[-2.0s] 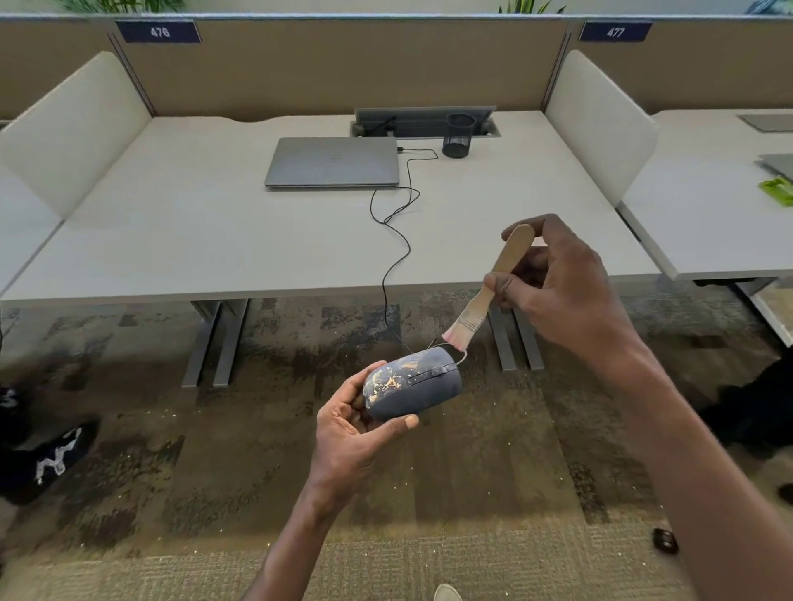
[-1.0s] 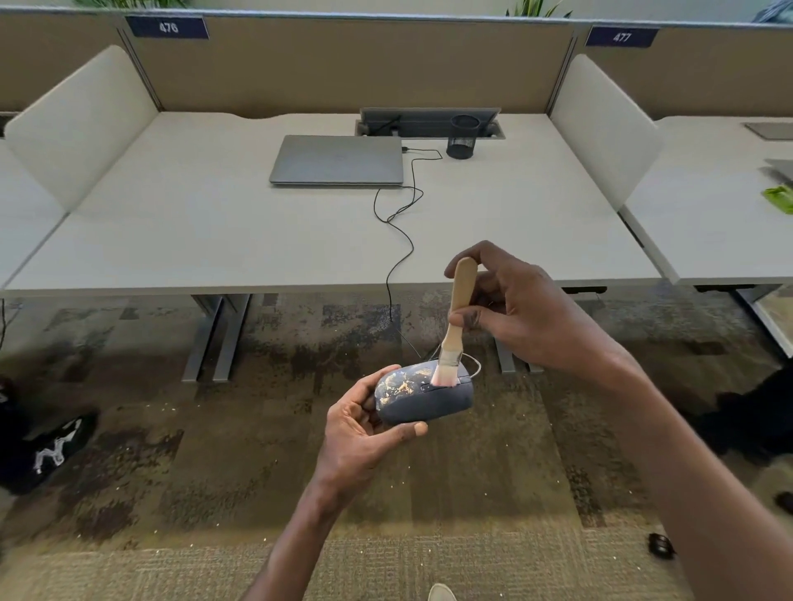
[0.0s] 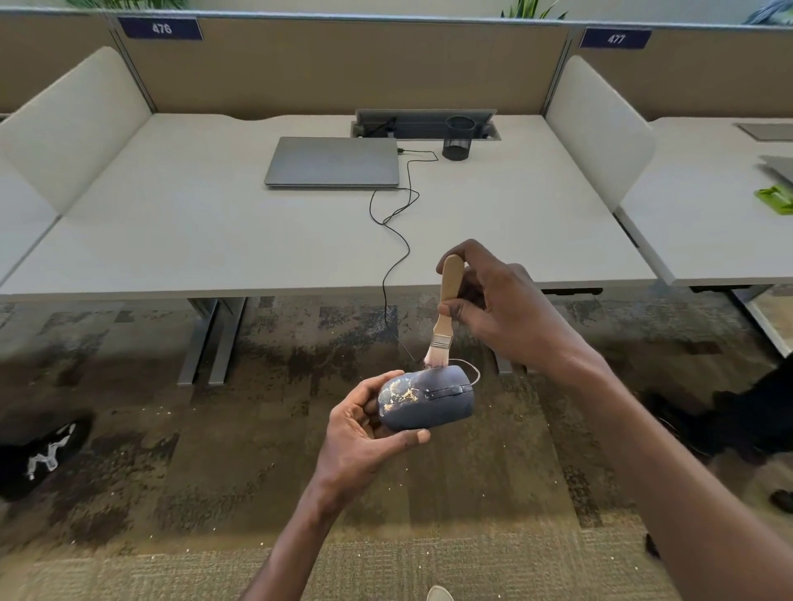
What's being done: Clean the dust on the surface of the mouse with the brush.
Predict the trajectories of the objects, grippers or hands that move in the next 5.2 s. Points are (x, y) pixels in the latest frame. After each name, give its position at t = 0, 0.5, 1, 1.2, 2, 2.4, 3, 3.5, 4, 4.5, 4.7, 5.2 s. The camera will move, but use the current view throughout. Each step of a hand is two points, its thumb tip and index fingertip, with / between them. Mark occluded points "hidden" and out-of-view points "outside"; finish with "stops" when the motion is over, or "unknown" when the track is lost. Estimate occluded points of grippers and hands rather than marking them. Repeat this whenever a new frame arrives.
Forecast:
gray wired computer mouse: (426, 398) (424, 394) (421, 394) (421, 388) (420, 390) (423, 391) (428, 390) (420, 386) (413, 382) (406, 390) (402, 389) (395, 389)
small wooden-handled brush: (445, 311) (409, 350) (401, 347) (413, 329) (430, 324) (431, 330) (430, 315) (450, 308) (455, 304) (448, 318) (438, 318) (423, 332)
left hand: (426, 436)/(401, 374) (425, 424)/(397, 375) (425, 425)/(396, 375) (425, 425)/(396, 373) (426, 426)/(394, 371) (428, 428)/(395, 373) (434, 431)/(405, 372) (425, 426)/(395, 370) (420, 422)/(387, 368) (412, 427)/(380, 373) (408, 425)/(376, 372) (401, 423)/(369, 372)
right hand: (443, 306)/(442, 274) (401, 345)/(412, 308) (395, 337)/(405, 308) (404, 324)/(417, 289) (424, 317)/(442, 288) (424, 323)/(432, 289) (426, 307)/(434, 275) (448, 299)/(460, 268) (452, 298)/(464, 272) (444, 311)/(454, 283) (434, 313)/(449, 284) (418, 325)/(432, 296)

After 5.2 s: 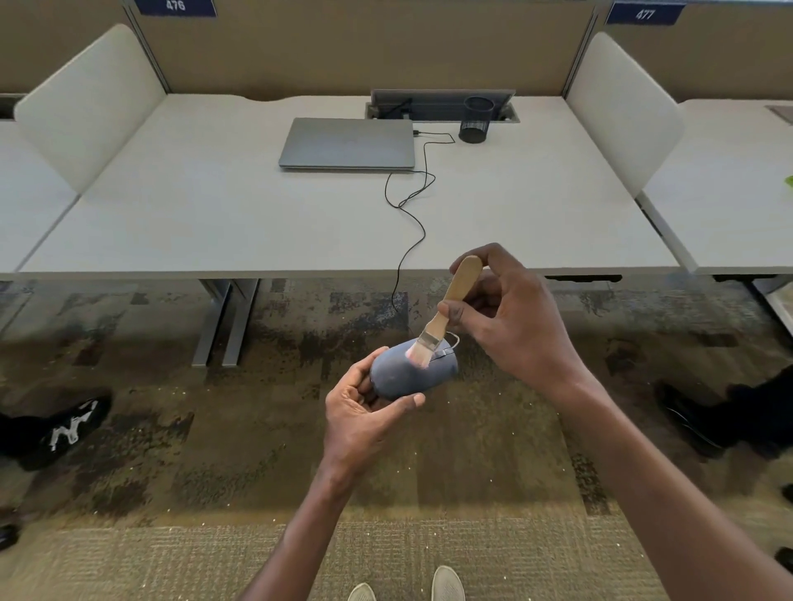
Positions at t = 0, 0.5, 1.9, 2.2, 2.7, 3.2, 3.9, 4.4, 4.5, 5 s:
gray wired computer mouse: (414, 369) (415, 368) (411, 360) (426, 346) (413, 360) (404, 354) (408, 350) (417, 365) stops
small wooden-handled brush: (446, 311) (443, 315) (446, 323) (370, 365) (428, 300) (469, 328) (478, 303) (395, 309) (408, 293) (435, 290)
left hand: (420, 403)/(387, 352) (420, 401)/(389, 351) (427, 391)/(389, 347) (392, 374)/(393, 383) (424, 394)/(389, 350) (418, 387)/(382, 345) (421, 387)/(383, 339) (428, 395)/(402, 355) (428, 399)/(397, 349) (428, 401)/(395, 349)
right hand: (441, 304)/(456, 275) (436, 310)/(453, 281) (437, 324)/(451, 307) (375, 375)/(364, 353) (423, 296)/(442, 281) (462, 324)/(476, 307) (473, 295)/(496, 276) (392, 293)/(407, 280) (406, 279)/(419, 262) (435, 276)/(447, 260)

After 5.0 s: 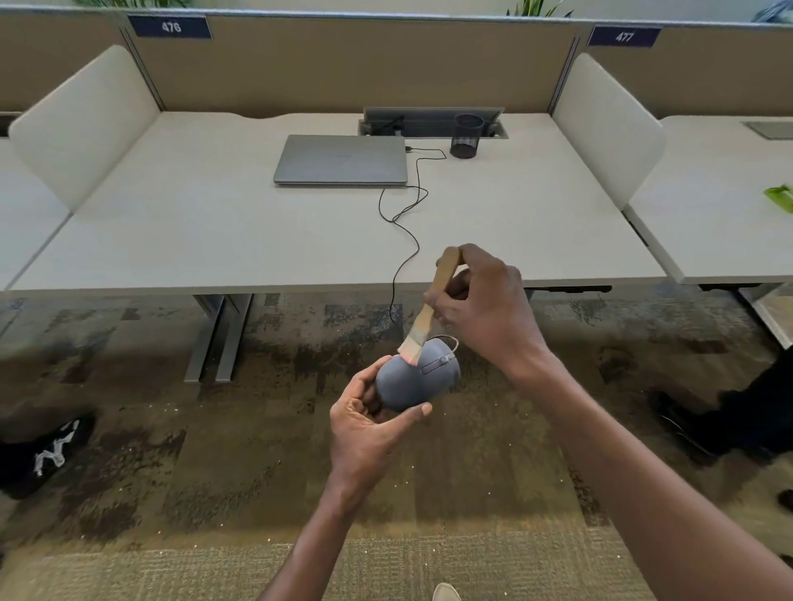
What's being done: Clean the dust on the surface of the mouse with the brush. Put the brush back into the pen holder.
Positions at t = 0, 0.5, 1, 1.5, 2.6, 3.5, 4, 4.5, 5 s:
gray wired computer mouse: (418, 375) (406, 377) (400, 374) (395, 371) (396, 370) (390, 369) (383, 358) (385, 322) (452, 226)
small wooden-handled brush: (430, 305) (459, 284) (461, 298) (458, 304) (466, 301) (487, 326) (488, 325) (528, 300) (583, 211)
left hand: (425, 415)/(391, 363) (415, 417)/(379, 367) (408, 415)/(372, 367) (401, 411)/(366, 363) (407, 409)/(366, 362) (397, 403)/(362, 364) (392, 392)/(360, 353) (398, 352)/(358, 323) (477, 242)/(427, 228)
right hand: (430, 291)/(442, 275) (462, 273)/(475, 258) (458, 288)/(468, 271) (473, 300)/(465, 291) (466, 289)/(483, 281) (485, 319)/(504, 310) (485, 319)/(505, 314) (526, 297)/(548, 289) (578, 213)/(597, 202)

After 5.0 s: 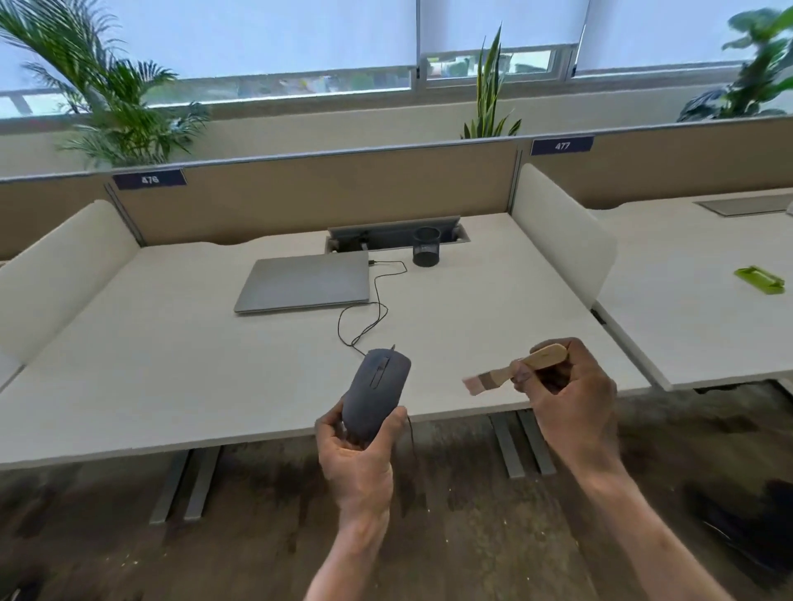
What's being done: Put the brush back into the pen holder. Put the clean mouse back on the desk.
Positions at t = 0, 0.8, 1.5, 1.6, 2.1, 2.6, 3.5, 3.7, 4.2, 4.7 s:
gray wired computer mouse: (375, 393) (402, 276) (403, 251) (403, 251) (406, 259) (407, 265) (410, 257) (405, 254) (420, 258) (434, 302)
small wooden-handled brush: (515, 369) (497, 257) (450, 206) (447, 204) (428, 230) (429, 241) (427, 234) stops
left hand: (402, 414)/(350, 395) (421, 288)/(388, 281) (418, 259)/(392, 255) (419, 259)/(392, 256) (423, 264)/(396, 265) (426, 272)/(397, 270) (428, 261)/(401, 262) (423, 256)/(394, 260) (427, 258)/(410, 261) (415, 283)/(437, 288)
right hand: (513, 367)/(532, 353) (501, 254)/(508, 245) (457, 201)/(457, 199) (455, 198)/(455, 197) (436, 218)/(430, 212) (435, 229)/(429, 222) (428, 220)/(431, 216) (424, 229)/(427, 240) (428, 252)/(422, 259) (441, 291)/(439, 293)

